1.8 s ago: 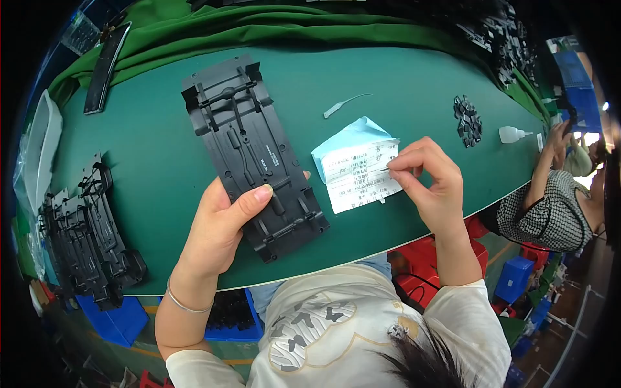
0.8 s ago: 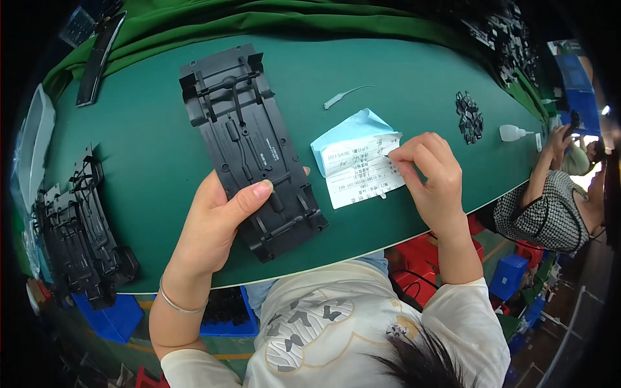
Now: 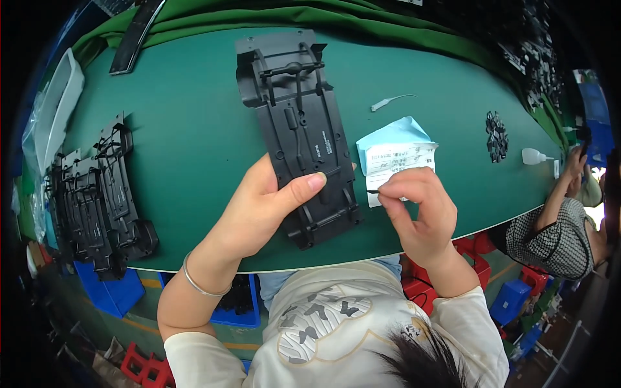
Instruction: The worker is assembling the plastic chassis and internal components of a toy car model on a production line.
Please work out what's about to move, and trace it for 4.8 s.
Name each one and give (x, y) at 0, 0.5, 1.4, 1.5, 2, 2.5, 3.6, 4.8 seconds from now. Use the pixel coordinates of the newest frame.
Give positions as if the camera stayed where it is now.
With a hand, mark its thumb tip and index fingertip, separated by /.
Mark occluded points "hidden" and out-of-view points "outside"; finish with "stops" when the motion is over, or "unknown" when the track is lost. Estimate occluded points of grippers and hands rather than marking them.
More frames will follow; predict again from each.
black toy car chassis: (305, 141) (320, 130) (317, 132) (319, 133) (320, 135) (306, 164) (249, 143) (271, 119)
left hand: (326, 177)/(334, 153) (342, 213)/(339, 195) (342, 216)/(339, 199) (342, 216)/(339, 198) (343, 218)/(339, 203) (328, 221)/(337, 187) (309, 197)/(309, 161) (302, 170)/(302, 140)
right hand: (386, 196)/(390, 188) (374, 222)/(376, 211) (375, 222)/(374, 207) (374, 221)/(374, 206) (374, 224)/(372, 206) (380, 204)/(368, 209) (383, 200)/(377, 190) (430, 172)/(434, 165)

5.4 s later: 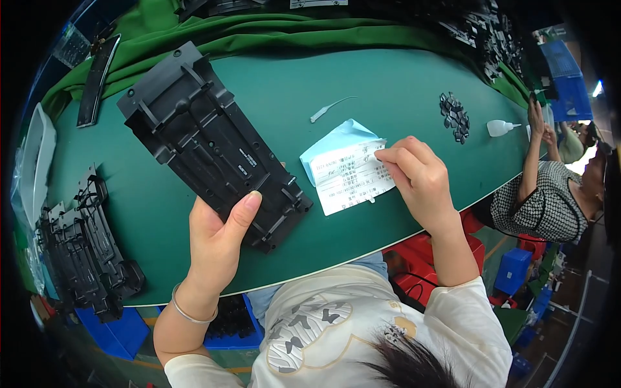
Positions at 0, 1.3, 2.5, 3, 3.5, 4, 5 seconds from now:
black toy car chassis: hidden (208, 155) (208, 154) (236, 142) (232, 149) (224, 145) (225, 137)
small black mud flap: hidden (269, 173) (273, 172) (294, 189) (293, 183) (286, 179) (282, 175)
small black mud flap: (378, 158) (291, 225) (282, 226) (285, 234) (287, 243) (285, 234) hidden
right hand: (390, 167)/(387, 158) (298, 236)/(300, 232) (287, 238)/(284, 235) (288, 249)/(279, 236) (298, 258)/(292, 251) (290, 255)/(283, 247) (290, 249)/(283, 242)

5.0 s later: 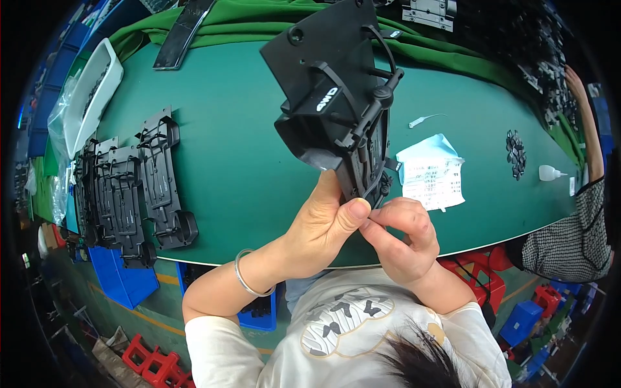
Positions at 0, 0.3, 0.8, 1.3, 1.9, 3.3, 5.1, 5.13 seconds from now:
black toy car chassis: (347, 116) (350, 116) (333, 123) (326, 126) (331, 128) (328, 122) (149, 151) (149, 151)
black toy car chassis: (429, 12) (429, 12) (429, 12) (429, 12) (429, 12) (429, 12) (380, 169) (380, 175)
small black mud flap: (392, 165) (393, 165) (391, 156) (386, 154) (384, 153) (386, 155) hidden hidden
left hand: (364, 208)/(373, 171) (365, 216)/(373, 167) (361, 222)/(379, 188) (357, 220)/(376, 196) (357, 219)/(377, 202) (340, 191)/(347, 140) (337, 137)/(368, 140) (334, 138)/(368, 144)
right hand: (365, 235)/(367, 226) (362, 238)/(366, 227) (368, 214)/(362, 226) (360, 213)/(358, 225) (356, 210)/(354, 222) (376, 201)/(367, 210) (510, 174)/(513, 171) (509, 172)/(513, 170)

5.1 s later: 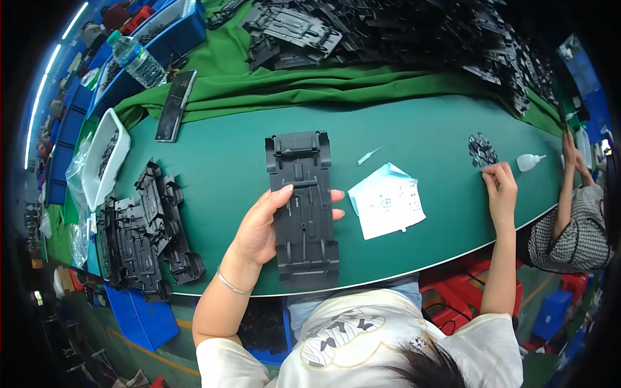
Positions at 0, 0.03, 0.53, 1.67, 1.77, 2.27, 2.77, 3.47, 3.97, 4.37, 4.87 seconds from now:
black toy car chassis: (303, 209) (305, 213) (345, 228) (325, 221) (323, 220) (322, 220) (321, 219) (320, 221) (320, 222) (309, 219) (309, 226)
small black mud flap: hidden hidden (476, 192) (419, 201) (418, 201) (412, 199) (410, 197) (417, 196) (423, 199) (388, 201) (367, 209)
left hand: (294, 187)/(326, 184) (292, 188)/(326, 187) (305, 216)/(334, 215) (311, 209)/(341, 208) (311, 209)/(341, 208) unknown
right hand: (488, 179)/(490, 175) (487, 177)/(490, 173) (480, 183)/(479, 183) (427, 206)/(426, 197) (426, 205)/(426, 197) (424, 204)/(421, 198) (425, 202)/(420, 197) (428, 203)/(429, 198) (430, 199)/(431, 192) (392, 215)/(397, 199) (371, 220)/(374, 209)

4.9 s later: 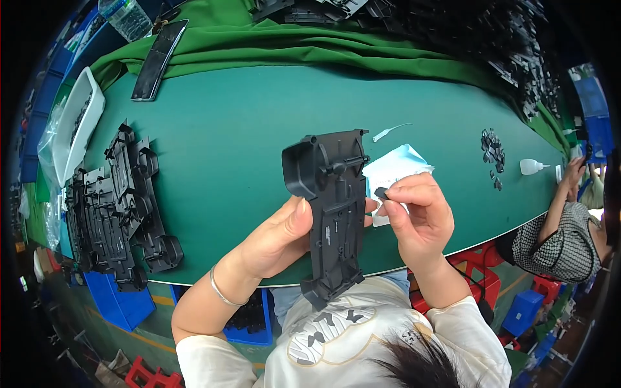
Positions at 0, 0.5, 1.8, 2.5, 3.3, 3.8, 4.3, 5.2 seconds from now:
black toy car chassis: (335, 218) (338, 223) hidden (346, 235) (339, 227) (332, 230) stops
small black mud flap: (381, 193) (372, 191) (368, 191) (380, 207) (381, 188) (367, 177) (360, 177) (357, 181)
left hand: (302, 198)/(362, 188) (317, 235)/(357, 190) unknown
right hand: (384, 205)/(391, 194) (376, 202)/(384, 189) (370, 199)/(376, 190) (376, 212)/(402, 188) (389, 194)/(389, 179) (377, 183)/(375, 170) (373, 185)/(370, 174) (376, 187)/(370, 179)

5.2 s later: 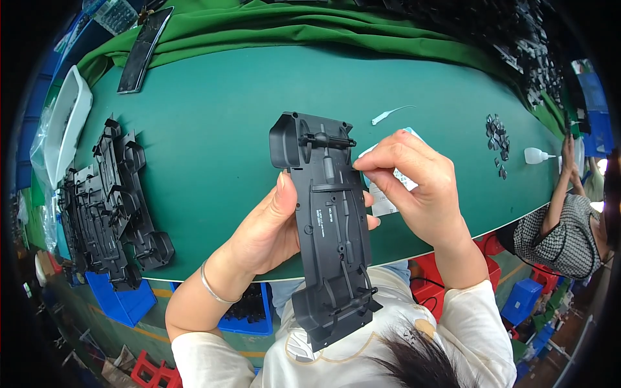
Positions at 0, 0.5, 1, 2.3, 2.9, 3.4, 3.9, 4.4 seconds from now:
black toy car chassis: (328, 223) (326, 227) (278, 195) (246, 229) (285, 205) (284, 213) (280, 223) (283, 223)
small black mud flap: (354, 168) (365, 181) (378, 196) hidden hidden hidden (360, 227) (365, 226)
small black mud flap: hidden hidden hidden hidden (495, 169) (458, 167) (426, 169) (420, 170)
left hand: (276, 163)/(356, 178) (271, 166)/(356, 183) (349, 251)/(294, 120) (330, 250)/(273, 147) (337, 232)/(297, 142) (339, 237)/(308, 146) (349, 248)/(322, 156) (355, 248)/(330, 155)
right hand: (374, 175)/(368, 166) (396, 143)/(383, 105) (390, 140)/(368, 132) (404, 189)/(411, 174) (497, 172)/(501, 172) (463, 170)/(459, 158) (432, 173)/(436, 169) (428, 174)/(435, 172)

